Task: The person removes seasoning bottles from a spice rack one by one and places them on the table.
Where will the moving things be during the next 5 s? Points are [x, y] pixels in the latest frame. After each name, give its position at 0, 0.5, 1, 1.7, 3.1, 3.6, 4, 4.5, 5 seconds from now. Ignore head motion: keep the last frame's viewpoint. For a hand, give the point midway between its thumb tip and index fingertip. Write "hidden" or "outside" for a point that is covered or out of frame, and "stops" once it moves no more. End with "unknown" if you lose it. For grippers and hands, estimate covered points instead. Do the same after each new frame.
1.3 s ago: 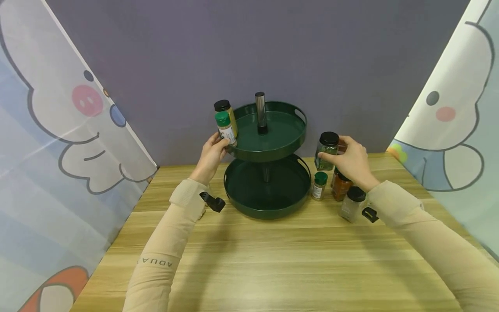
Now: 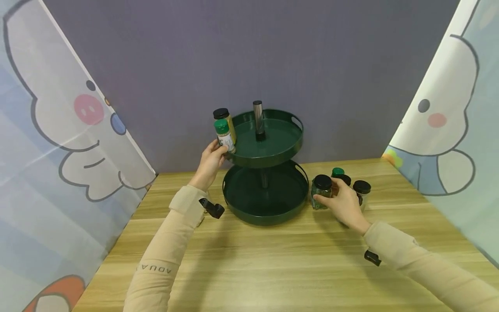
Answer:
black-lidded jar of green herbs: [320, 192] [318, 201] [319, 204] stops
left hand: [218, 141] [219, 140] [219, 140] [219, 140] [213, 141] [210, 142] [210, 143] [211, 141] [215, 128]
right hand: [327, 186] [323, 196] [323, 201] [324, 201] [311, 135] [302, 116] [302, 121] stops

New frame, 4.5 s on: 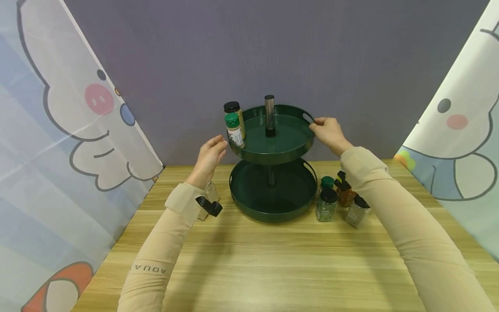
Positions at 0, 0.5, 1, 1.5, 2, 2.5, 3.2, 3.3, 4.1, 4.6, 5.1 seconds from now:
green-capped spice bottle with white label: [235, 130] [235, 130] [235, 130] [234, 129] [233, 125] [209, 114] [179, 147] [176, 154] [182, 184] [186, 187] [186, 188]
left hand: [221, 136] [225, 123] [231, 119] [232, 120] [228, 112] [202, 102] [171, 139] [168, 145] [174, 180] [179, 185] [179, 187]

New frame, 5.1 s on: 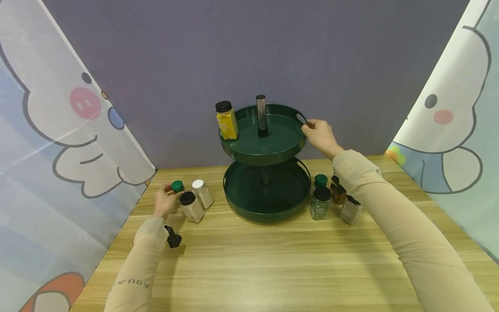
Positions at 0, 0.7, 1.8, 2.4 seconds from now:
left hand: [172, 190] [170, 189] [191, 124] [217, 111]

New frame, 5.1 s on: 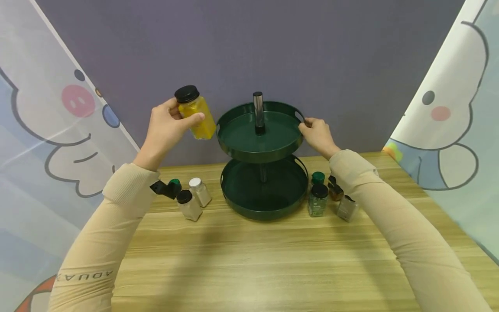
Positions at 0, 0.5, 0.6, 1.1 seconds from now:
black-lidded jar of yellow powder: [196, 113] [201, 147] [202, 153] [207, 180]
left hand: [196, 104] [200, 144] [201, 150] [204, 178]

